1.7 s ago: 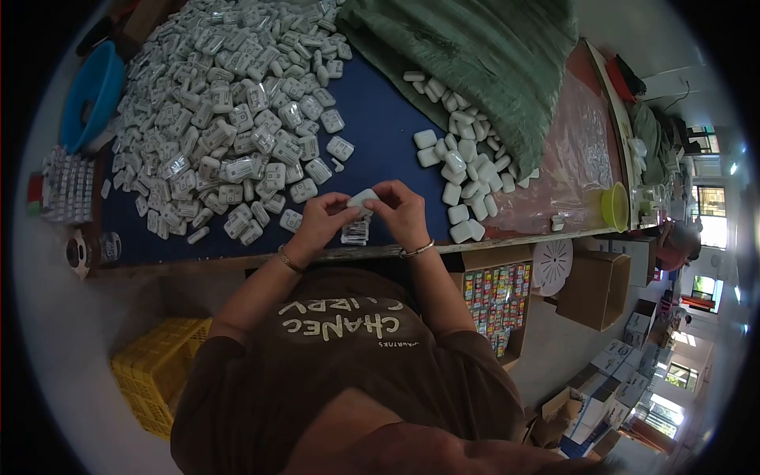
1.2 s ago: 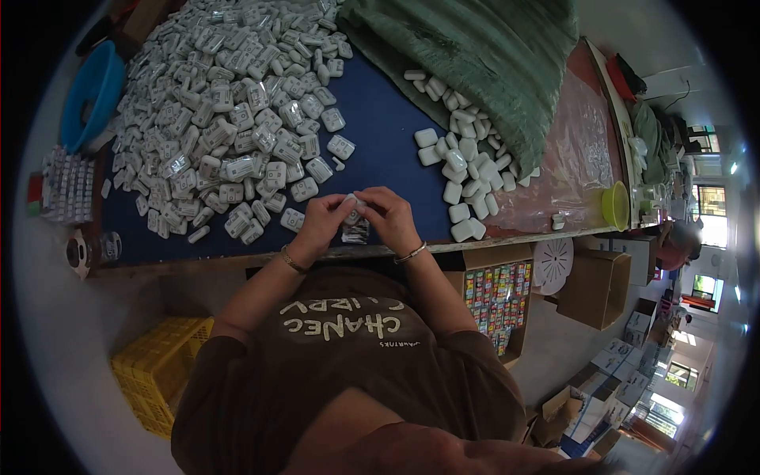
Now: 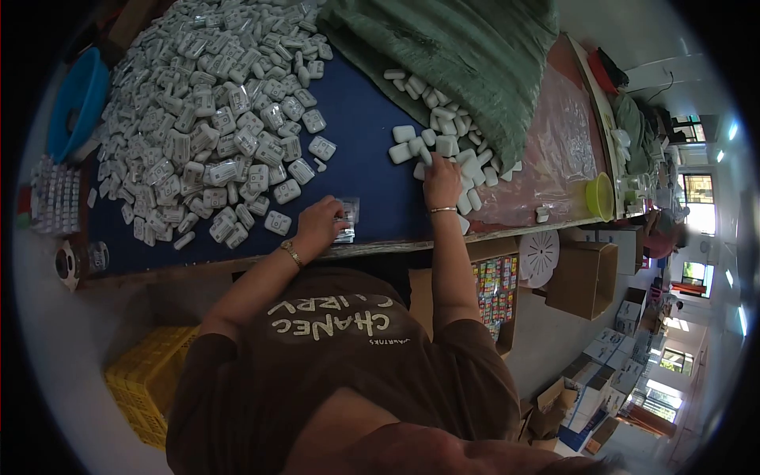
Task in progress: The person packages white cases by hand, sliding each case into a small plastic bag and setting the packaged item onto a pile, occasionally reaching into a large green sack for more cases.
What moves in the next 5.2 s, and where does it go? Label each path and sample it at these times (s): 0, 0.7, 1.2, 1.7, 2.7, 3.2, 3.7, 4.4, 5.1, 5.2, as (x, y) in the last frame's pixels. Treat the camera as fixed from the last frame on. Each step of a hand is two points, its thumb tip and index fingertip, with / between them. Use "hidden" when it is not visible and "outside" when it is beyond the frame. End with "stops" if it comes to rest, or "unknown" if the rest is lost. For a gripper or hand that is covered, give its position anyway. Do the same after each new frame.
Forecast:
white case: hidden (339, 212) (347, 206) (352, 194) (344, 205) (338, 209) (330, 212) hidden hidden hidden
small clear plastic bag: (346, 214) (332, 204) (333, 208) (340, 212) (342, 210) (337, 213) (330, 216) hidden hidden hidden
left hand: (346, 221)/(339, 218) (324, 196)/(332, 199) (325, 199)/(332, 200) (331, 209)/(332, 203) (340, 211)/(341, 209) (333, 202)/(341, 209) (331, 213)/(337, 206) (342, 230)/(338, 222) (333, 203)/(338, 210) (331, 201)/(338, 205)
right hand: (427, 167)/(433, 151) (352, 217)/(347, 206) (358, 207)/(356, 196) (369, 191)/(362, 182) (351, 196)/(354, 189) (339, 214)/(335, 199) (337, 213)/(333, 202) (366, 210)/(373, 192) (355, 223)/(358, 207) (355, 218)/(359, 203)

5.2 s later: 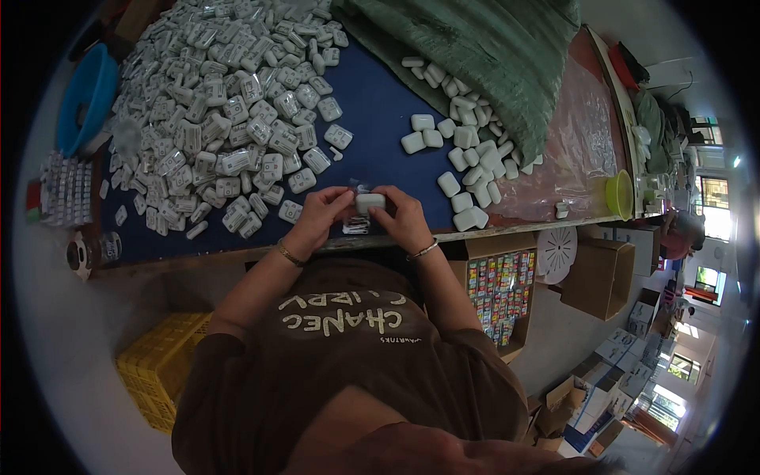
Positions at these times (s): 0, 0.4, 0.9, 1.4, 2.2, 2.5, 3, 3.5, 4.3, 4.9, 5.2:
white case: (370, 203) (378, 184) (368, 191) (358, 193) hidden hidden hidden hidden hidden hidden hidden
white case: (449, 184) (449, 184) (449, 184) (449, 184) (446, 181) (440, 184) (363, 207) (385, 195) (369, 188) stops
left hand: (346, 192)/(354, 195) (347, 199)/(348, 195) (353, 203)/(352, 197) (355, 197)/(358, 197) (320, 195)/(320, 183) (360, 218)/(354, 214) (344, 188)/(352, 194) (353, 223)/(354, 220) (348, 199)/(347, 195) stops
right hand: (372, 209)/(376, 194) (385, 187)/(387, 170) (376, 194)/(379, 179) (368, 194)/(368, 182) (442, 179)/(450, 170) (441, 192)/(449, 181) (369, 213)/(369, 194) (391, 200)/(393, 185) (379, 191)/(376, 173) stops

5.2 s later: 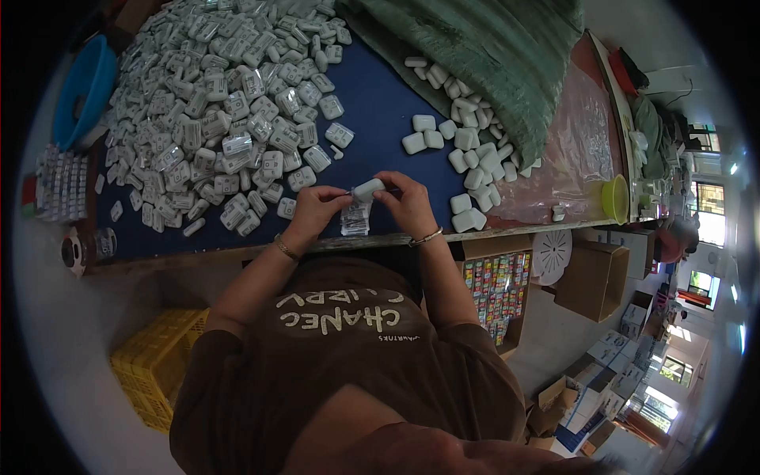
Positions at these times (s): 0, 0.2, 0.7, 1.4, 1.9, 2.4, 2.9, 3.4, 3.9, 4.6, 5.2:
white case: (368, 189) (365, 187) (360, 192) (351, 197) (339, 200) hidden hidden hidden hidden hidden hidden
white case: (413, 142) (413, 142) (413, 142) (413, 142) (413, 142) (413, 142) (406, 152) (355, 198) (359, 197) (364, 188) (355, 192)
small clear plastic bag: (357, 207) (358, 206) (358, 203) (352, 202) (339, 200) hidden hidden hidden hidden hidden hidden
small clear plastic bag: hidden hidden hidden hidden hidden (359, 210) (356, 214) (347, 196) (348, 197) (355, 206) (354, 201)
left hand: (349, 199)/(348, 194) (350, 199)/(348, 191) (356, 201)/(357, 201) (352, 194)/(357, 199) (339, 192)/(340, 189) (357, 219)/(353, 214) (350, 207)/(346, 209) (333, 184)/(341, 187) (338, 188)/(345, 190) (342, 197)/(343, 193) (348, 198)/(350, 193)
right hand: (376, 193)/(378, 176) (372, 191)/(377, 178) (368, 192)/(369, 181) (357, 203)/(353, 187) (356, 202)/(353, 190) (386, 183)/(384, 175) (409, 162)/(413, 145) (356, 210)/(356, 185) (360, 206)/(361, 183) (372, 189)/(373, 171) (361, 193)/(365, 178)

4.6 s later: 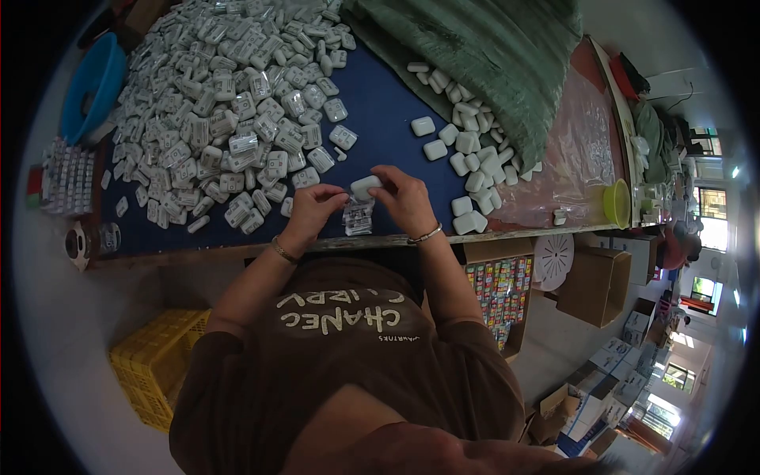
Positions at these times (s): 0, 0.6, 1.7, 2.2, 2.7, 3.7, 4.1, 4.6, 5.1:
white case: (366, 188) (357, 192) hidden (201, 233) stops
white case: (435, 150) (435, 150) (435, 150) (430, 152) (360, 190) (359, 182) (365, 171) (373, 173) (366, 181)
small clear plastic bag: (357, 207) (357, 202) hidden (201, 233) stops
small clear plastic bag: hidden hidden (358, 217) (362, 211) (355, 196) (357, 205) stops
left hand: (345, 197)/(345, 193) (350, 198)/(352, 193) (350, 205)/(347, 195) (362, 219)/(357, 216) (344, 186)/(352, 187) (344, 195)/(347, 191) stops
right hand: (374, 189)/(375, 171) (363, 192)/(367, 178) (374, 183)/(373, 171) (428, 159)/(441, 141) (366, 198)/(365, 184) (375, 188)/(371, 172) (381, 180)/(380, 162) (387, 182)/(387, 168) (379, 193)/(375, 174)

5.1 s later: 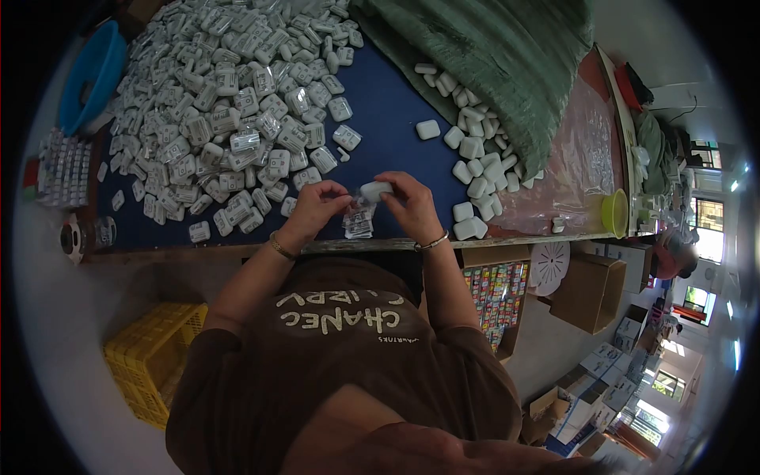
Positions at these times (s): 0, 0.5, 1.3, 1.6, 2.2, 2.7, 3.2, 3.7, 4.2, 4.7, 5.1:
white case: (375, 191) (377, 187) (362, 197) (362, 201) (354, 206) (355, 203) (356, 208) hidden hidden hidden hidden
white case: (465, 229) (465, 229) (465, 229) (465, 229) (465, 229) (465, 229) (465, 229) (465, 229) (449, 208) (395, 197) (385, 205)
white case: (463, 211) (463, 211) (463, 211) (463, 211) (463, 211) (463, 211) (463, 211) (463, 211) (447, 192) (422, 159) (422, 159)
left hand: (348, 199)/(349, 196) (347, 199)/(347, 195) (354, 208)/(354, 197) (357, 212)/(358, 207) (356, 212)/(357, 203) (354, 202)/(353, 191) (348, 206)/(351, 200) (317, 172)/(317, 156) (361, 233)/(355, 223) (360, 228)/(355, 222) (357, 221)/(353, 218)
right hand: (383, 198)/(380, 178) (384, 192)/(384, 174) (369, 201)/(372, 185) (368, 202)/(370, 188) (363, 207)/(362, 194) (358, 212)/(356, 190) (365, 204)/(362, 192) (402, 204)/(403, 192) (440, 212)/(456, 192) (395, 198)/(400, 184) (385, 206)/(388, 193)

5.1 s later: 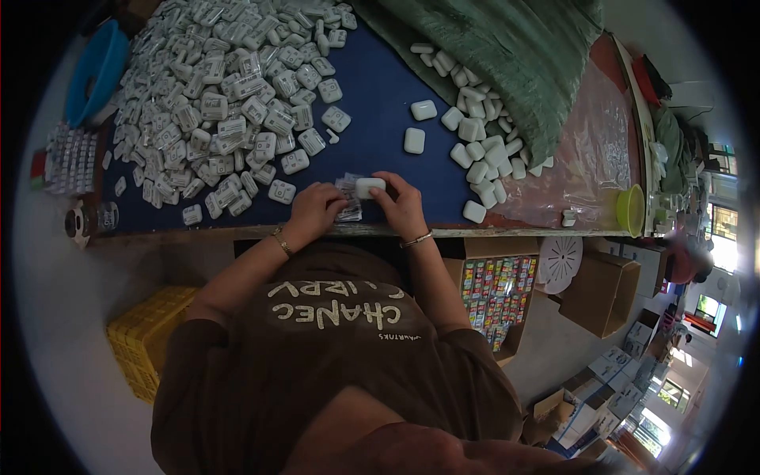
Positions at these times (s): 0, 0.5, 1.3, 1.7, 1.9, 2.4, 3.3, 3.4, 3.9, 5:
white case: (370, 188) (361, 194) (368, 178) (357, 186) (351, 184) hidden hidden hidden hidden hidden
white case: (414, 140) (414, 140) (414, 140) (414, 140) (414, 140) (414, 140) (377, 162) (353, 182) (355, 179) (362, 176)
small clear plastic bag: hidden hidden hidden hidden hidden (347, 195) (352, 187) (343, 178) (343, 178) (345, 187)
left hand: (344, 205)/(340, 201) (337, 182)/(342, 183) (348, 190)/(348, 180) (355, 192)/(356, 190) (354, 183)/(356, 182) (290, 135)/(283, 126) (338, 185)/(340, 187) (333, 171)/(339, 175) (332, 169)/(342, 173) (333, 174)/(335, 173)
right hand: (373, 189)/(376, 176) (365, 196)/(367, 177) (373, 182)/(377, 166) (366, 186)/(367, 171) (359, 190)/(358, 172) (369, 179)/(367, 163) (383, 168)/(387, 151) (357, 191)/(354, 173) (362, 187)/(361, 172) (367, 178)/(372, 159)

